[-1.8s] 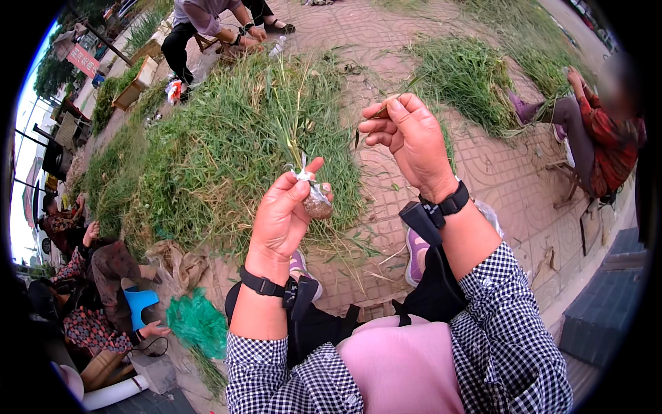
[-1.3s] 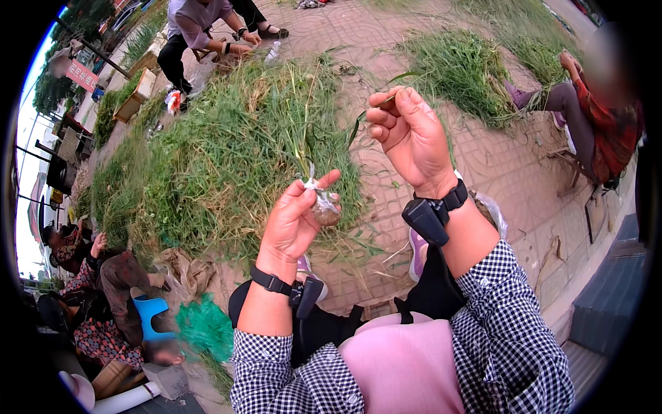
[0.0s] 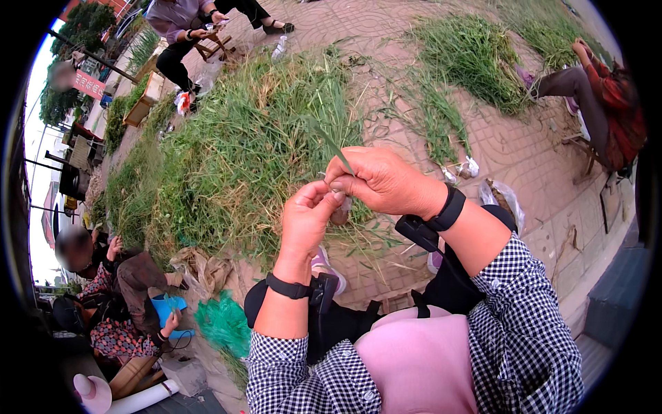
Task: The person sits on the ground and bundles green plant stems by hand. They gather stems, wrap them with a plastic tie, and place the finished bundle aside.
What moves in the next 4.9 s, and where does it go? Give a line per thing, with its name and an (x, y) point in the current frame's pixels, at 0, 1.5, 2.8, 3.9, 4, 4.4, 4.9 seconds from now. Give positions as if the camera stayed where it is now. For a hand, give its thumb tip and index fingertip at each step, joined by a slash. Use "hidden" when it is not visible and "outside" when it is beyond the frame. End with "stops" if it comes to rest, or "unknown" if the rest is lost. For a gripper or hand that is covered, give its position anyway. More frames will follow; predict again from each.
green stem bundle with plastic-wrapped root: (337, 176) (328, 163) (323, 162) (343, 188) (354, 184) (325, 161) (324, 162)
long grass blade tie: (339, 160) (339, 170) (330, 170) (336, 189) (345, 190) (333, 172) (333, 181)
left hand: (337, 193)/(337, 185) (328, 184)/(324, 174) (325, 182)/(321, 175) (339, 197)/(332, 189) (346, 202)/(338, 192) (324, 188)/(320, 175) (321, 190)/(319, 177)
right hand: (342, 182)/(337, 178) (348, 162)/(345, 162) (351, 169)/(339, 159) (351, 194)/(352, 188) (352, 183)/(356, 180) (351, 170)/(343, 158) (344, 184)/(341, 179)

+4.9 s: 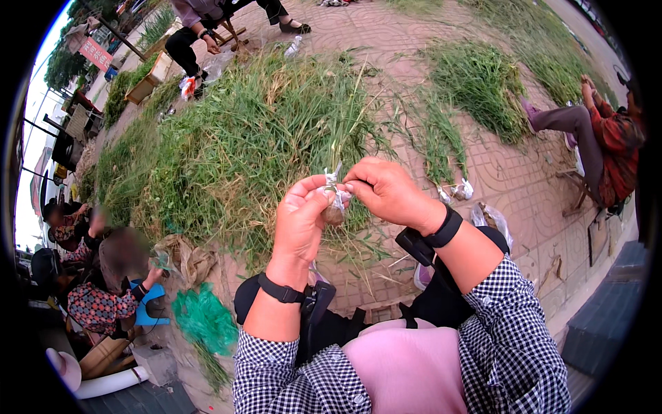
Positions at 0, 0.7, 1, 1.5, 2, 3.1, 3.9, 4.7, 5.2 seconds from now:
green stem bundle with plastic-wrapped root: (336, 164) (369, 190) (343, 163) (345, 163) (345, 161) (338, 176) (342, 177) (351, 171) (334, 170)
left hand: (330, 191)/(329, 178) (356, 212)/(357, 196) (332, 194)/(333, 177) (329, 198)/(330, 180) (342, 191)/(337, 177) (345, 194)/(340, 186) (346, 197)/(344, 194) (333, 190)/(329, 186) (323, 194)/(324, 180)
right hand: (353, 187)/(350, 183) (370, 182)/(365, 181) (360, 178)/(358, 171) (348, 184)/(345, 185) (350, 180)/(355, 185) (347, 181)/(354, 187) (361, 181)/(360, 172) (348, 196)/(333, 184) (346, 197)/(349, 191)

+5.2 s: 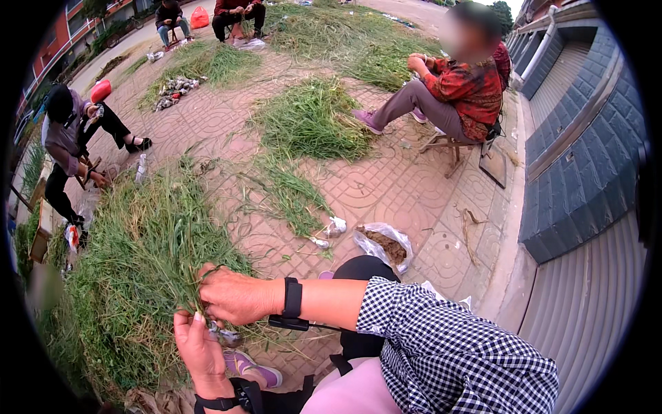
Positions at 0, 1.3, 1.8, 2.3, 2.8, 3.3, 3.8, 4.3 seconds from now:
green stem bundle with plastic-wrapped root: (192, 292) (173, 296) (158, 311) (158, 313) (159, 317) (168, 313) (170, 318) (187, 308)
left hand: (196, 315)/(191, 302) (179, 306)/(181, 302) (154, 311)/(164, 310) (157, 311)/(179, 326) (153, 315)/(171, 319) (166, 314)/(177, 314) (176, 310)/(184, 306) (166, 306)/(172, 302)
right hand: (212, 310)/(212, 303) (215, 313)/(206, 312) (212, 337)/(210, 317) (208, 333)/(217, 328) (205, 323)/(202, 307) (225, 324)/(224, 309) (223, 319)/(202, 300) (237, 316)/(228, 305)

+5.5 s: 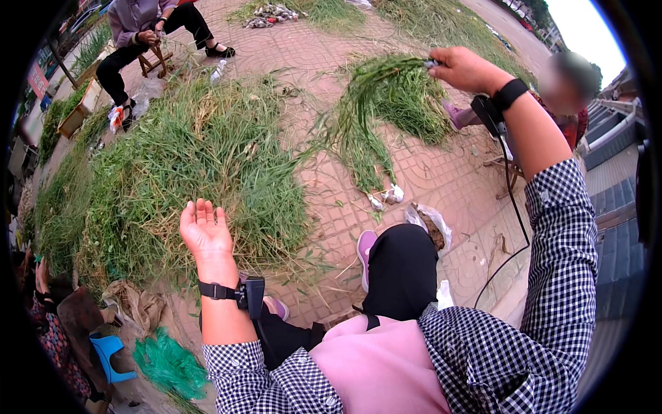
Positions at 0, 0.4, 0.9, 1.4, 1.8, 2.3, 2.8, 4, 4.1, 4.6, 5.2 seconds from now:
green stem bundle with plastic-wrapped root: (374, 75) (381, 50) (364, 154) (356, 169) (366, 171) (355, 160) stops
bunch of green and dry stems: hidden hidden hidden hidden hidden hidden hidden hidden hidden (200, 242) (172, 233)
left hand: (190, 202)/(194, 202) (216, 188)/(224, 184) (231, 191)/(241, 186) (237, 194)/(246, 189) (237, 191)/(246, 186) (236, 203)/(242, 197) (263, 226)/(267, 221) (223, 260)/(225, 259) (213, 267)/(215, 266) (221, 265)/(200, 250) (174, 233)/(176, 237)
right hand: (434, 71)/(442, 67) (415, 36)/(424, 40) (371, 179)/(373, 171) (364, 210)/(364, 203) (371, 203)/(371, 197) (339, 179)/(337, 175) (194, 363)/(176, 344) outside outside (275, 208)/(260, 197) (269, 212)/(260, 207)

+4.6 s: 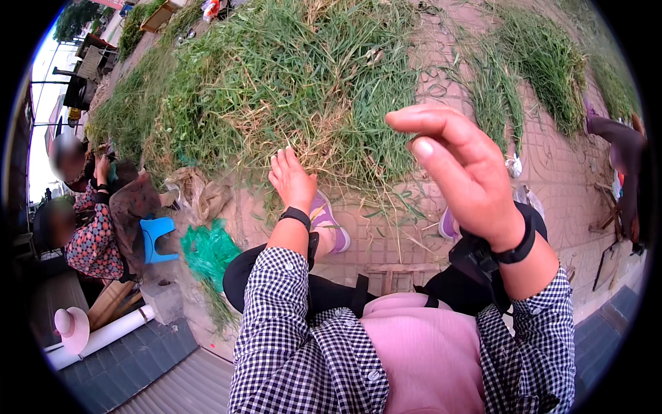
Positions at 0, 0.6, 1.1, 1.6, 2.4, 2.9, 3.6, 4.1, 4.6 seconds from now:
bunch of green and dry stems: (290, 145) (258, 133) (308, 131) (335, 96) (436, 66) (436, 60) (513, 43) (483, 61) (438, 69)
left hand: (307, 176)/(288, 154) (260, 133)/(261, 138) (300, 128)/(303, 128) (245, 125)/(242, 121) (229, 121)/(234, 114) (375, 139)/(375, 124) (373, 160)/(374, 153) (394, 152)/(403, 155) (395, 138)/(405, 140)
right hand: (421, 161)/(402, 135) (401, 152)/(388, 140) (346, 130)/(328, 145) (395, 87)/(373, 98) (456, 62)/(426, 52) (463, 60)/(449, 58) (531, 50)/(511, 40) (507, 51)/(479, 42) (449, 66)/(418, 68)

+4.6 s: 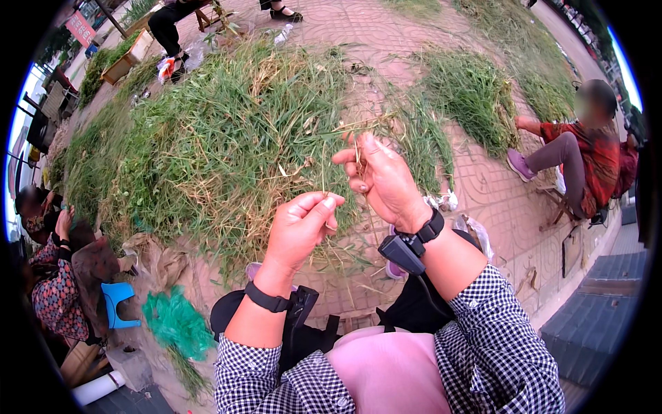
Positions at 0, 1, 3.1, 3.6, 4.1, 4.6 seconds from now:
bunch of green and dry stems: (362, 137) (379, 141) (394, 123) (390, 124) (384, 125) (379, 128)
left hand: (329, 201)/(338, 201) (338, 222)/(343, 217) (239, 233)/(233, 222) (259, 214)/(252, 212) (280, 234)/(276, 229) (261, 208)/(254, 196)
right hand: (370, 134)/(345, 139) (384, 133)/(367, 130) (401, 128)/(378, 136) unknown

